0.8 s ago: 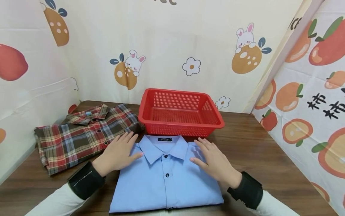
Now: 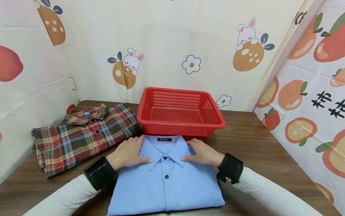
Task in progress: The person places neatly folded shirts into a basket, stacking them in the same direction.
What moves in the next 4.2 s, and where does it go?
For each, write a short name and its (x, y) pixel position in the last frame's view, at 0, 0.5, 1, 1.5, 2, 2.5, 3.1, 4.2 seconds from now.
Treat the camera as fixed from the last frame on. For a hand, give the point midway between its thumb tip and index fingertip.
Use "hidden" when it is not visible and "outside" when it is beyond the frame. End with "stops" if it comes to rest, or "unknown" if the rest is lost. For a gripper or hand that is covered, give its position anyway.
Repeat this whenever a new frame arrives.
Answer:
left hand: (147, 148) (140, 150) (137, 147) (132, 153) (131, 160) (131, 161) (130, 162) (123, 161)
right hand: (184, 151) (192, 148) (199, 146) (201, 149) (200, 154) (203, 160) (206, 165) (213, 167)

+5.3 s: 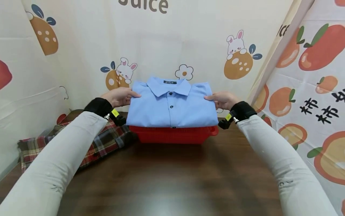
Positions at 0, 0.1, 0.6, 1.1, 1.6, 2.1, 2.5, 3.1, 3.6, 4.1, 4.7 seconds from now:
folded light blue shirt: (171, 107) (172, 109) (172, 117) (170, 121) (171, 124) stops
folded plaid shirt: (94, 143) (94, 143) (94, 143) (94, 143) (94, 143) (94, 143) (84, 147) (80, 153) (83, 177) (102, 191) (138, 197)
left hand: (140, 94) (141, 97) (146, 105) (145, 108) (143, 106) (126, 105) (93, 141) (91, 154) (90, 183) (109, 202) (143, 213)
right hand: (205, 98) (204, 99) (202, 108) (200, 110) (201, 108) (198, 114) (189, 133) stops

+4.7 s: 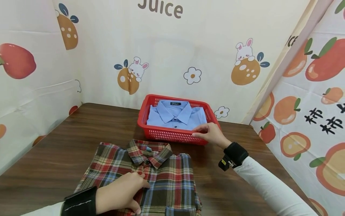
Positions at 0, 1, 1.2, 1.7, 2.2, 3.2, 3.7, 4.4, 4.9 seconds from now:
folded plaid shirt: (143, 187) (165, 184) stops
left hand: (147, 203) (169, 197) (162, 165) (141, 149) (134, 150) (128, 157) (126, 160) (123, 165) (121, 167)
right hand: (193, 134) (192, 133) (189, 142) (189, 153) (197, 156) (201, 160) (202, 165) (206, 170) (206, 174)

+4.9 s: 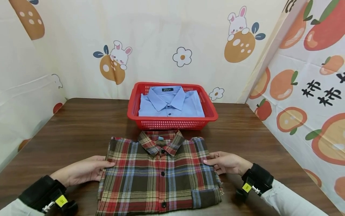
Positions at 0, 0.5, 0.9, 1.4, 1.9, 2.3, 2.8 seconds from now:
folded plaid shirt: (163, 173) (164, 169) (168, 137) (175, 93) (171, 99) (171, 105) (171, 107)
left hand: (114, 164) (103, 162) (108, 125) (131, 83) (136, 87) (136, 94) (135, 96)
right hand: (203, 161) (213, 159) (221, 129) (217, 84) (205, 91) (201, 97) (206, 94)

